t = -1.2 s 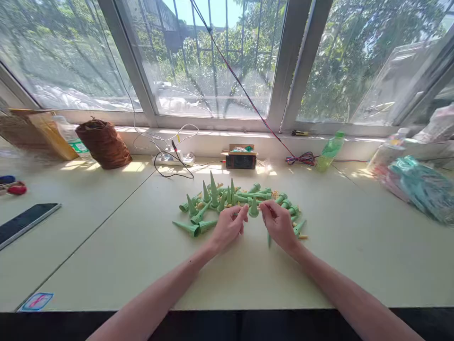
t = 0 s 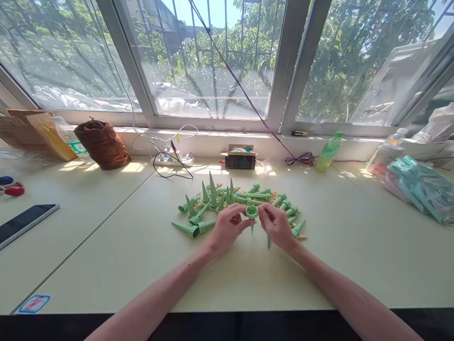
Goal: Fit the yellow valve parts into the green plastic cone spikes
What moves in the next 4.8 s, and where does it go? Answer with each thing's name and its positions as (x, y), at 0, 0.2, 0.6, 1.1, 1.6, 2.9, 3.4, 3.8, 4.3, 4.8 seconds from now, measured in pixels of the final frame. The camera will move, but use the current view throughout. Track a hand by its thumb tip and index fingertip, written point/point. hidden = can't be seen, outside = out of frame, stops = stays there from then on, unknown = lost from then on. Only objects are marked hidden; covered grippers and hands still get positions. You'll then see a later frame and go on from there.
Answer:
left hand: (256, 221)/(254, 214) (253, 220)/(255, 214) (251, 218)/(252, 212) (249, 206)/(251, 222) (253, 213)/(250, 220) (252, 208)/(251, 224) (253, 209)/(252, 229) (254, 214)/(247, 226) (255, 221)/(249, 215) (254, 222)/(251, 216)

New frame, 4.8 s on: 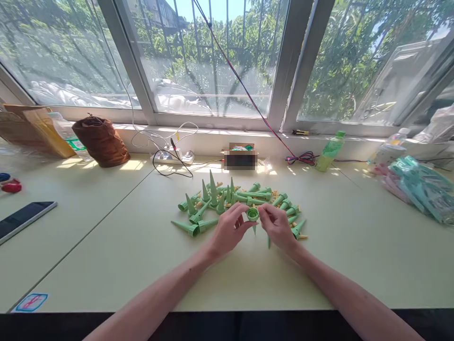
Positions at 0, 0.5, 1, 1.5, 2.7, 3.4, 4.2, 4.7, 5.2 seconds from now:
left hand: (255, 221)/(252, 215) (250, 221)/(256, 219) (249, 214)/(248, 212) (253, 213)/(246, 227) (252, 219)/(254, 213) (251, 207)/(254, 223) (255, 216)/(248, 217) (255, 218)/(250, 212) (254, 219)/(255, 211)

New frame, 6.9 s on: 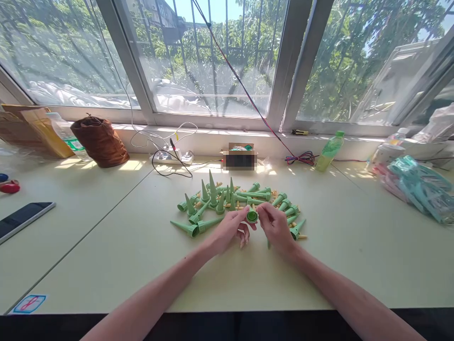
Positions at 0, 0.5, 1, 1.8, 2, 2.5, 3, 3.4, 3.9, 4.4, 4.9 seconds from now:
left hand: (250, 207)/(257, 224) (254, 215)/(251, 226) (258, 222)/(251, 224) (253, 220)/(261, 211) (254, 217)/(257, 209) (252, 209)/(253, 221) (254, 211)/(251, 214) (254, 213)/(250, 210) (255, 219)/(250, 213) (254, 222)/(253, 217) (252, 224)/(258, 215)

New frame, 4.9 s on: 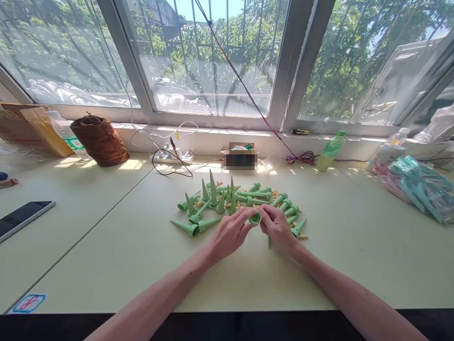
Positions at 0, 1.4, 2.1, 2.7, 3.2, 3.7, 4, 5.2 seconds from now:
left hand: (253, 224)/(258, 214) (253, 210)/(254, 219) (257, 222)/(252, 222) (253, 220)/(256, 216) (252, 206)/(253, 225) (255, 211)/(251, 228) (257, 217)/(250, 224) (251, 223)/(257, 217)

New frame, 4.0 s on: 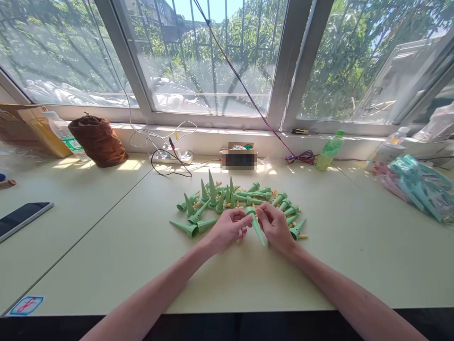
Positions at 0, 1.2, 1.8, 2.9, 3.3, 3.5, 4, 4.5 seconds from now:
green plastic cone spike: (255, 224) (256, 219) (254, 217) (254, 210) (259, 214) (258, 213) (253, 210) (250, 215)
left hand: (256, 217)/(250, 225) (251, 223)/(257, 217) (247, 217)/(252, 211) (255, 222)/(254, 214) (250, 220)/(260, 212) (252, 219)/(258, 213) (256, 217)/(252, 216) (254, 217)/(248, 224)

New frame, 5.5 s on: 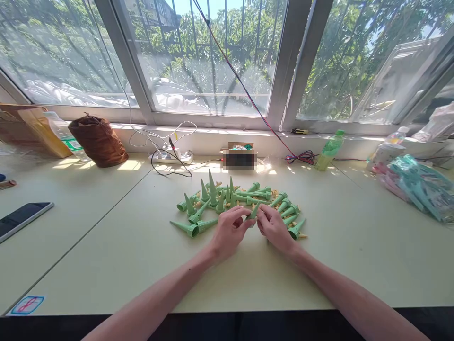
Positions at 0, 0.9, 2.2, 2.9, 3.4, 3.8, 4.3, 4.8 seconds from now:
green plastic cone spike: (254, 212) (249, 207) (245, 210) (246, 208) (247, 207) (245, 213) stops
left hand: (256, 219)/(254, 221) (253, 213)/(251, 215) (250, 206)/(247, 215) (250, 213)/(244, 216) (249, 211)/(245, 211) (256, 223)/(240, 235) (260, 240)/(256, 249) (260, 242)/(263, 244)
right hand: (254, 208)/(262, 221) (249, 218)/(255, 218) (253, 212)/(255, 219) (258, 207)/(257, 213) (255, 209)/(254, 214) (258, 208)/(264, 219) (257, 207)/(270, 222) (258, 215)/(265, 228)

